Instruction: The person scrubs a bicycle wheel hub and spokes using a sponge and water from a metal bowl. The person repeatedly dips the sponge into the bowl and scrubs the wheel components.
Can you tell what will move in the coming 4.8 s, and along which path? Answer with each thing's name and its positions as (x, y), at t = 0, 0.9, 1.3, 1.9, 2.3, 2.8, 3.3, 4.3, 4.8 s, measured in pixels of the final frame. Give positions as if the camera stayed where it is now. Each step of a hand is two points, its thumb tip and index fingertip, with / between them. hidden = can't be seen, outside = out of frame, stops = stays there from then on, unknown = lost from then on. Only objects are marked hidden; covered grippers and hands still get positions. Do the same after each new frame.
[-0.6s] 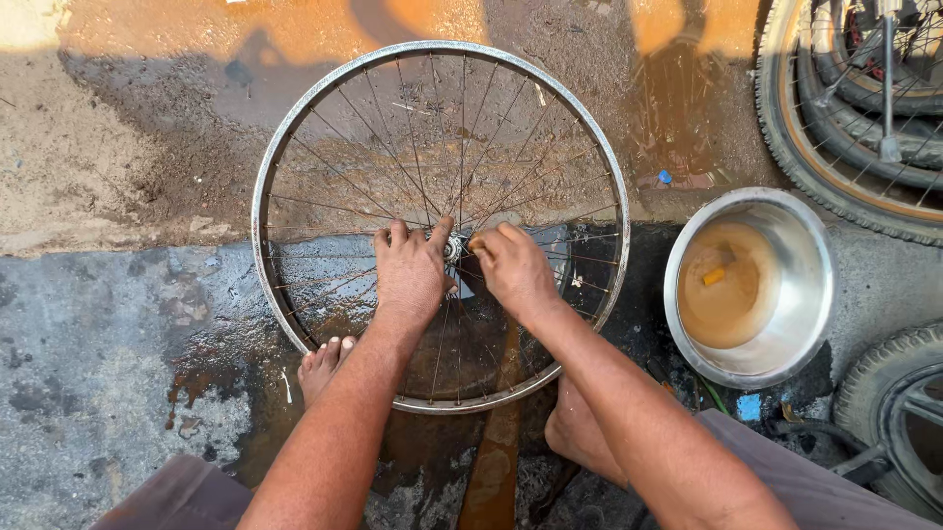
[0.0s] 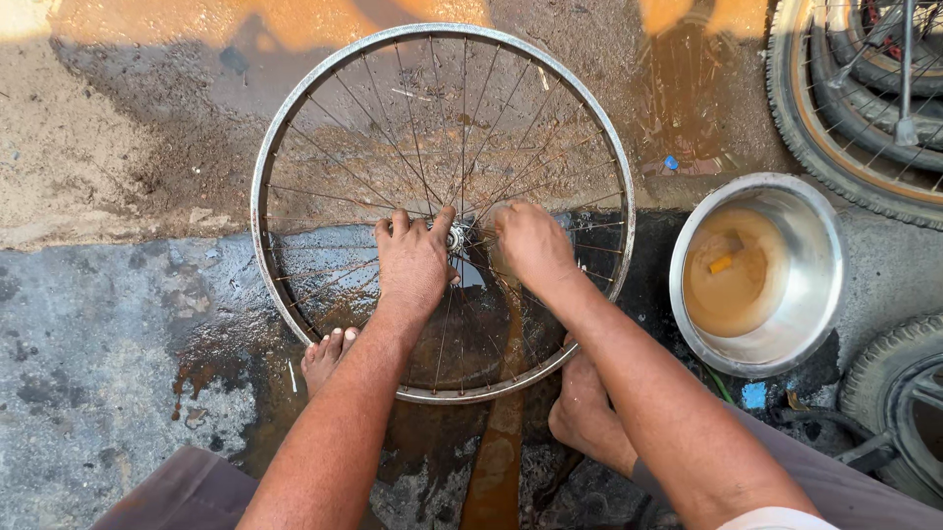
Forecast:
small orange-brown sponge: (488, 236) (482, 256) (476, 255) (501, 279) (500, 263) hidden hidden hidden hidden
left hand: (454, 281)/(447, 209) (453, 279)/(445, 207) (454, 278)/(447, 207) (454, 280)/(445, 208) (455, 281)/(446, 206) (456, 278)/(447, 203) (456, 278)/(445, 205) (454, 284)/(458, 190) (453, 282)/(457, 188)
right hand: (499, 240)/(501, 230) (492, 261)/(491, 253) (484, 265)/(484, 259) (506, 282)/(508, 271) (510, 286)/(509, 276) (521, 305)/(526, 300) (528, 320)/(529, 316) (531, 317)/(534, 314) (536, 326)/(541, 323)

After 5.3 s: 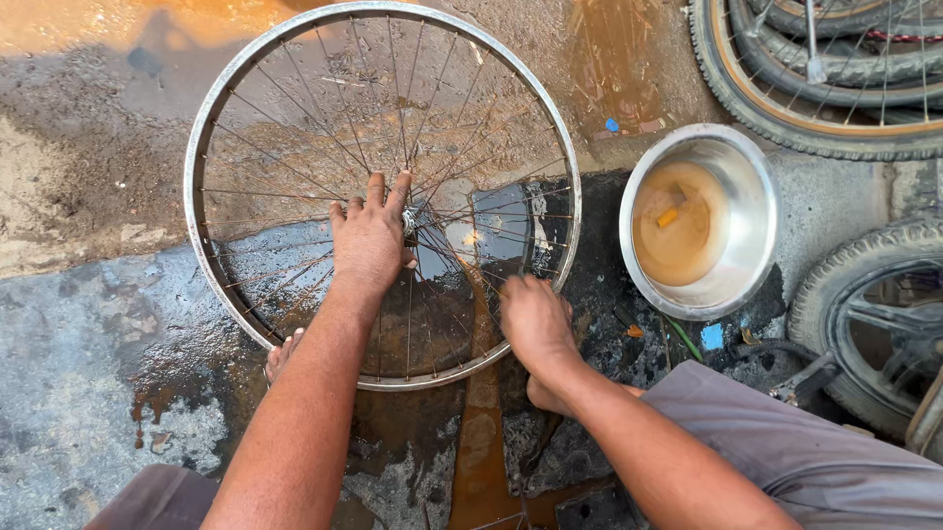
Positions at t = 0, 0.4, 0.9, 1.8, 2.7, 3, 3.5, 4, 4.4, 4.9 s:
small orange-brown sponge: hidden hidden hidden (534, 239) (471, 220) (530, 228) hidden hidden hidden (492, 177)
left hand: (413, 265)/(405, 174) (414, 268)/(408, 173) (414, 268)/(408, 174) (433, 255)/(383, 181) stops
right hand: (510, 302)/(510, 300) (523, 310)/(522, 304) (522, 309)/(522, 305) (531, 245)/(529, 234) (489, 240)/(480, 218) (539, 242)/(530, 222) (532, 219)/(524, 201) (517, 222)/(497, 198) (530, 216)/(514, 190) (511, 197)/(498, 180)

